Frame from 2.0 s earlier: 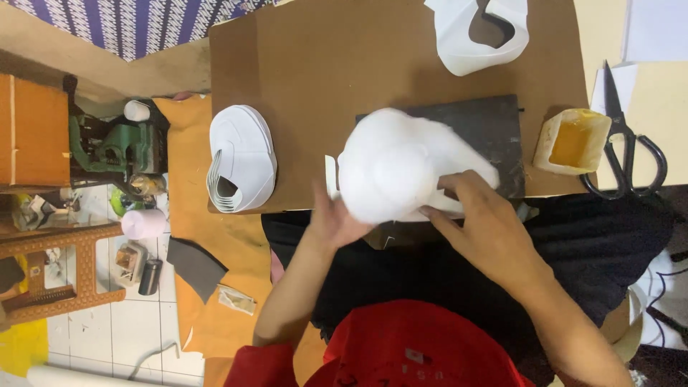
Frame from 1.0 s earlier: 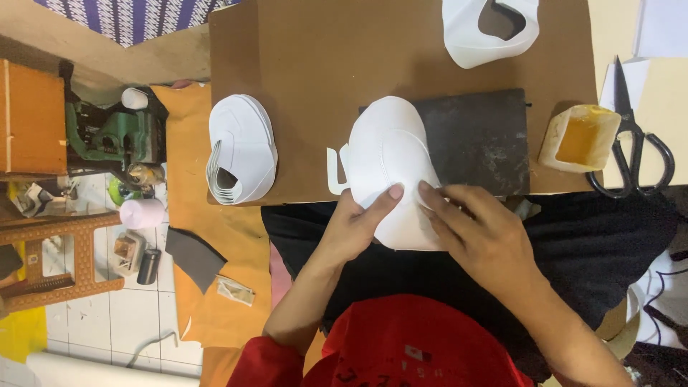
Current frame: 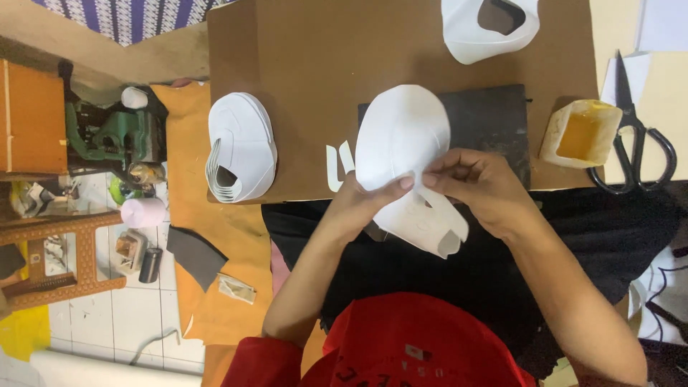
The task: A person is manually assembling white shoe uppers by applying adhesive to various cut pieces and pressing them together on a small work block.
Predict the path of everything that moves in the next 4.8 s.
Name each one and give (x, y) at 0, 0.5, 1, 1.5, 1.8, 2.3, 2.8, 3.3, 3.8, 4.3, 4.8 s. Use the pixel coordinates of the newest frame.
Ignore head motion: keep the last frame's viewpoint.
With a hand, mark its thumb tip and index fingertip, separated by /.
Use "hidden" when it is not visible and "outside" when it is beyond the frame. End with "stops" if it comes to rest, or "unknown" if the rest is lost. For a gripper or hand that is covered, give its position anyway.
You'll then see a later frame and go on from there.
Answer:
white shoe upper: (409, 170) (407, 180) (404, 173) (398, 175) (403, 173) (405, 174) (393, 161) (381, 152) (379, 151) (387, 141) (405, 159)
left hand: (404, 180)/(399, 173) (416, 193)/(407, 171) (407, 177)/(391, 158) (420, 181)/(394, 176) (421, 175)/(400, 182) (424, 197)/(402, 167) (423, 181)/(370, 141) (408, 172)/(375, 148) (394, 156)/(371, 145) (390, 170)/(388, 150) (403, 196)/(396, 162)
right hand: (429, 182)/(432, 172) (427, 191)/(426, 178) (427, 186)/(429, 175) (428, 185)/(425, 180) (431, 187)/(431, 179) (431, 185)/(434, 179) (438, 193)/(437, 182) (433, 194)/(434, 186) (429, 199)/(426, 201) (416, 177)/(418, 184) (416, 182)/(424, 191)

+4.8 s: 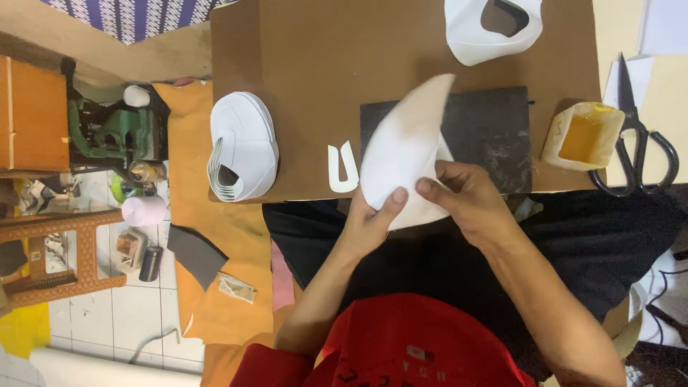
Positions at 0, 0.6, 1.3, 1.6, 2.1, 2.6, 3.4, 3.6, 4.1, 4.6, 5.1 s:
white shoe upper: (404, 159) (401, 182) (436, 189) (436, 181) (425, 197) (431, 198) (430, 191) (426, 195) (445, 198) (441, 148) (447, 153)
left hand: (402, 196)/(395, 162) (379, 206)/(390, 168) (401, 180)/(405, 176) (412, 177)/(412, 177) (407, 173)/(406, 177) (403, 169)/(408, 180) (427, 187)/(418, 183) (417, 192)/(410, 185) (425, 219)/(418, 208) (425, 173)/(410, 187) (431, 203)/(420, 210)
right hand: (415, 182)/(423, 192) (454, 167)/(485, 116) (432, 201)/(440, 178) (428, 201)/(434, 177) (414, 211)/(431, 187) (412, 215)/(438, 174) (409, 210)/(438, 174) (412, 216)/(436, 176) (434, 203)/(446, 167) (447, 168)/(449, 156) (441, 165)/(459, 153)

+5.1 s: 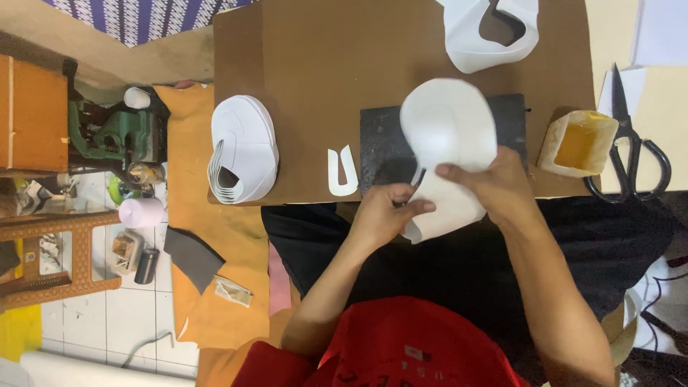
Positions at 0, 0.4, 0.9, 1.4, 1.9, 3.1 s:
white shoe upper: (447, 157) (433, 152) (268, 184) (251, 155) (252, 148) (252, 148)
white shoe upper: (490, 30) (490, 30) (490, 30) (490, 30) (490, 30) (480, 145)
white U-shaped cut piece: (342, 174) (342, 174) (342, 174) (342, 174) (342, 174) (425, 185)
left hand: (431, 206)/(420, 213) (402, 217)/(395, 221) (239, 191)/(239, 192) (220, 160)/(223, 163) (177, 186)/(175, 184) (404, 208)/(412, 204)
right hand: (441, 169)/(458, 157) (421, 186)/(434, 156) (290, 167)/(292, 158) (275, 147)/(281, 134) (408, 79)/(417, 55) (514, 194)/(481, 199)

